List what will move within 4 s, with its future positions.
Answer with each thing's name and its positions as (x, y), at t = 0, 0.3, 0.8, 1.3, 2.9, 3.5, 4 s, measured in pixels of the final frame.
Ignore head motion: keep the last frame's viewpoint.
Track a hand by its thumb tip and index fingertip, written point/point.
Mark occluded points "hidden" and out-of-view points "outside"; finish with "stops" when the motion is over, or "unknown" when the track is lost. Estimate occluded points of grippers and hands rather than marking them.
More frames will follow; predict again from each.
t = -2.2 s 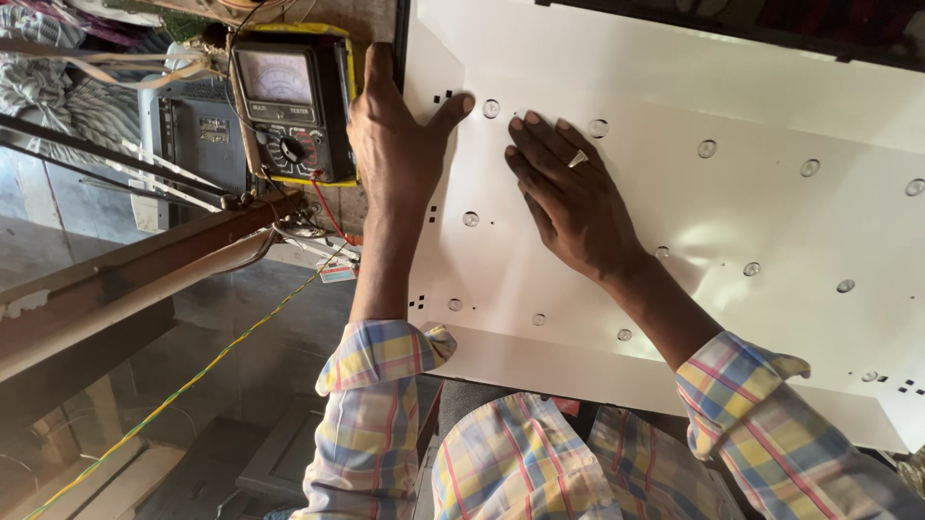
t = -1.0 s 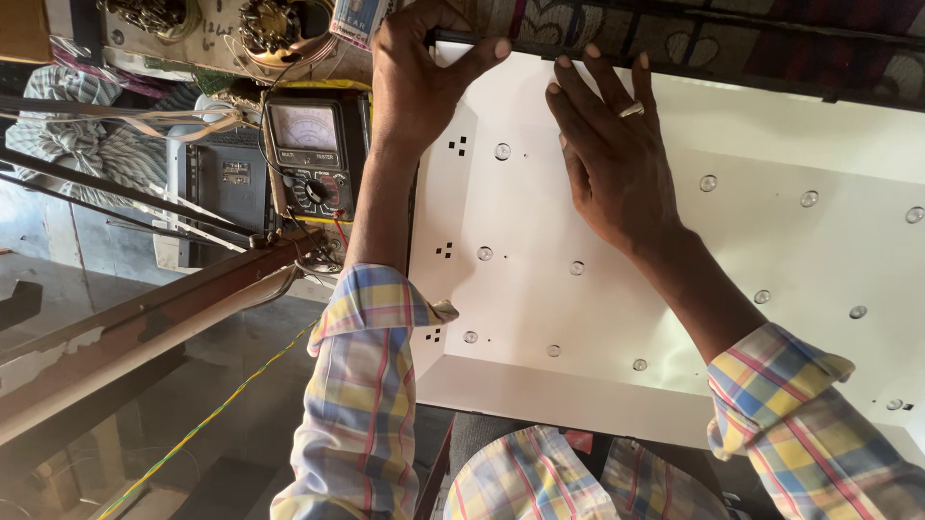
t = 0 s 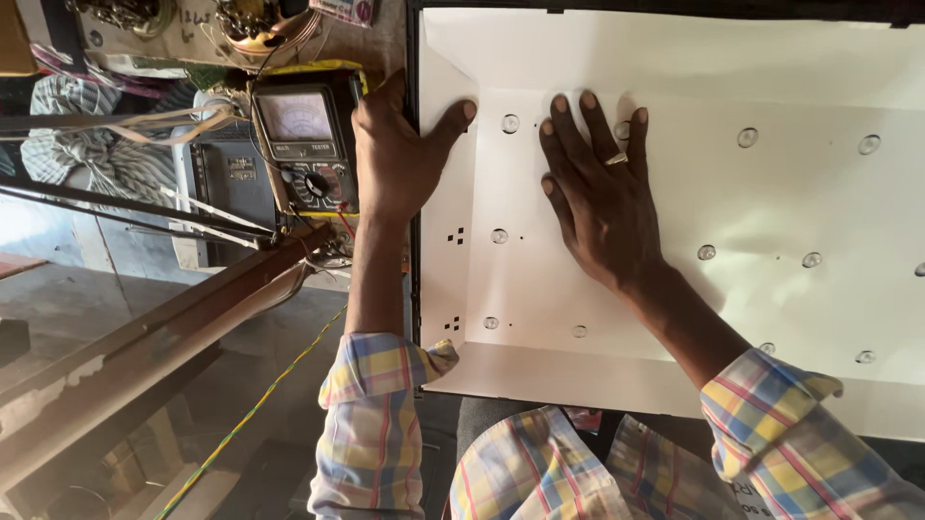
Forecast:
left hand: (474, 110)/(449, 85) (490, 120)/(444, 94) (489, 123)/(449, 96) (487, 119)/(452, 92) (541, 126)/(424, 35) (502, 153)/(408, 90) (476, 182)/(386, 132)
right hand: (548, 181)/(546, 129) (548, 181)/(544, 129) (550, 182)/(544, 130) (556, 178)/(551, 131) (570, 194)/(569, 139) (597, 234)/(604, 171) outside

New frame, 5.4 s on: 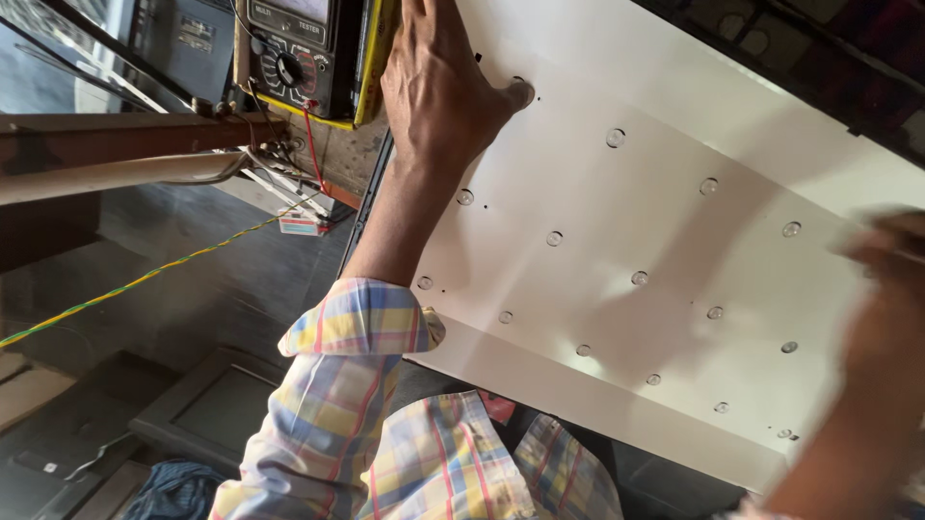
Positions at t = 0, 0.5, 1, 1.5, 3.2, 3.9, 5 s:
small yellow-handled screwdriver: hidden hidden hidden hidden hidden outside (579, 117)
small metal screw: hidden hidden hidden (520, 106) (560, 109) (560, 109) (525, 109)
left hand: (523, 84)/outside (502, 87)/(428, 3) (493, 90)/(429, 11) (494, 95)/(440, 15) (505, 138)/(449, 72) (538, 106)/outside (509, 95)/(435, 9)

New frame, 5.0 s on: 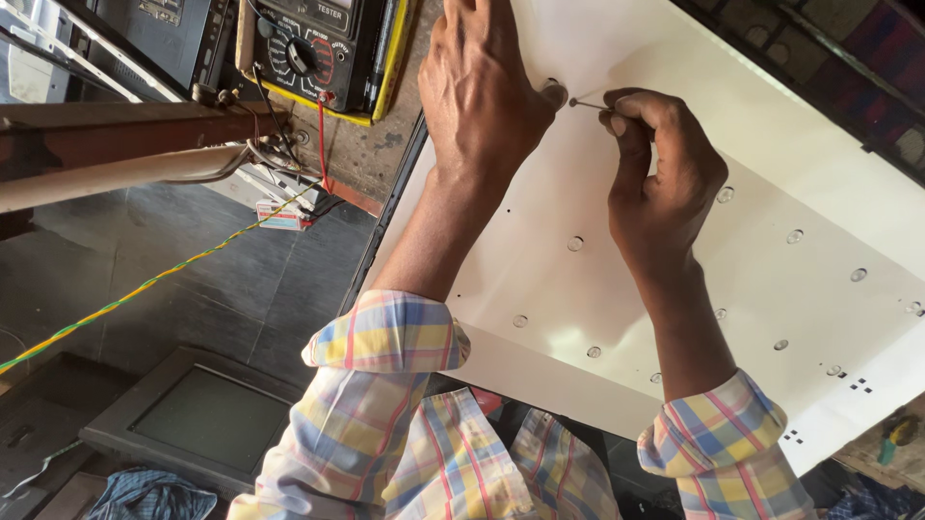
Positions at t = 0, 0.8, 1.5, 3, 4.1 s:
small yellow-handled screwdriver: (619, 113) (608, 106) (572, 101) (617, 101) (635, 97)
small metal screw: (572, 101) (560, 98) (548, 99) (572, 97) (586, 95)
left hand: (555, 86)/outside (540, 79)/(496, 12) (527, 80)/(491, 8) (547, 63)/outside (562, 60)/outside
right hand: (623, 111)/(622, 114) (585, 90)/(619, 123) (577, 80)/(579, 61) (598, 84)/(603, 86) (607, 85)/(615, 86)

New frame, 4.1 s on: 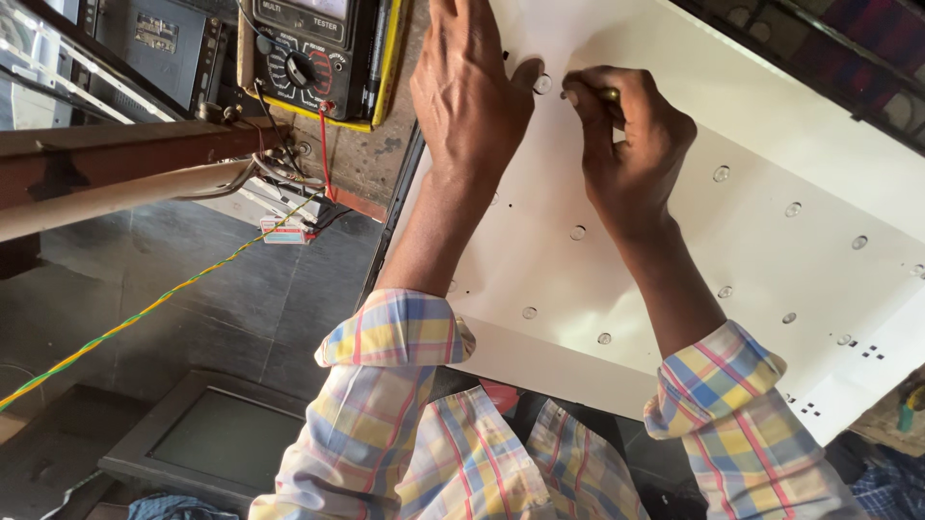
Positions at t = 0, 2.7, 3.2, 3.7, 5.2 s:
small yellow-handled screwdriver: (607, 94) hidden (578, 182) (549, 172) (599, 169)
left hand: (537, 65)/outside (503, 157)/(417, 96) (504, 161)/(431, 98) (505, 162)/(436, 105) (507, 176)/(433, 111)
right hand: (580, 85)/(587, 85) (837, 264)/(845, 264) (560, 189)/(561, 182) (535, 174)/(533, 178) (566, 160)/(573, 146)

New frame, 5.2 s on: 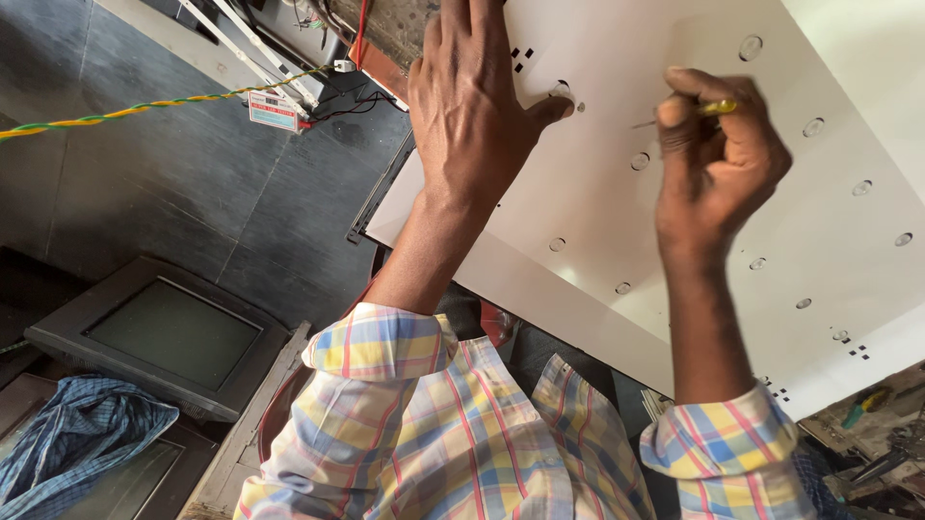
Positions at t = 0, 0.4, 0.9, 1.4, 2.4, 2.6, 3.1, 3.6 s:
small yellow-handled screwdriver: (697, 113) (652, 115) (650, 111) (649, 117) (633, 125) (629, 134) (604, 122) (600, 117)
left hand: (564, 105)/outside (570, 104)/outside (574, 99)/outside (572, 93)/outside (567, 84)/outside (565, 89)/outside (552, 91)/outside (553, 93)/outside
right hand: (660, 92)/(669, 75) (641, 100)/(656, 100) (635, 98)/(649, 105) (633, 107)/(647, 112) (600, 109)/(619, 113) (596, 105)/(621, 121) (613, 103)/(613, 78) (615, 104)/(621, 64)

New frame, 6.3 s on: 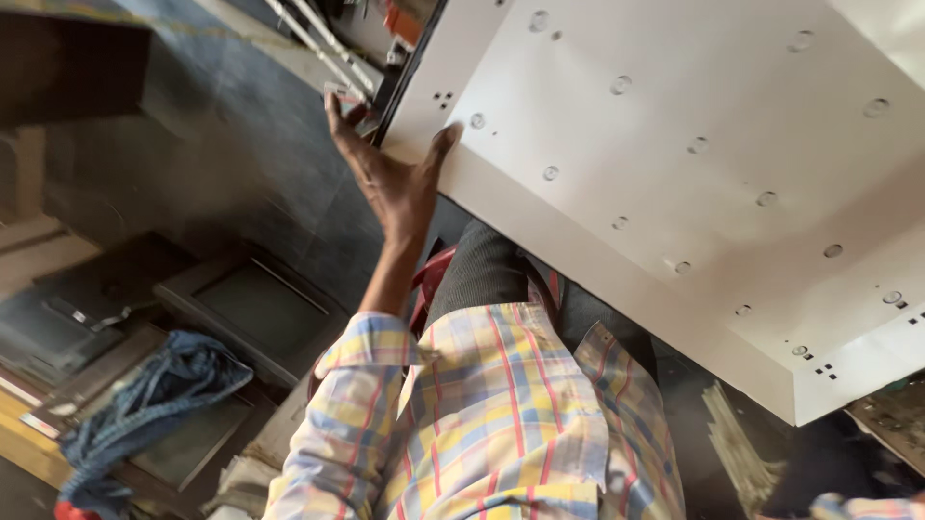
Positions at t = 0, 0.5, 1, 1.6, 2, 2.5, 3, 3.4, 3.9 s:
small yellow-handled screwdriver: hidden (567, 136) (526, 123) (537, 112) (544, 105) (543, 124) (527, 127) (525, 124) (516, 120)
left hand: (452, 122)/(321, 93) (479, 104)/(405, 48) (483, 100)/(418, 40) (483, 104)/(416, 35) (488, 116)/(410, 25) (497, 116)/(414, 21) (501, 117)/(422, 26) stops

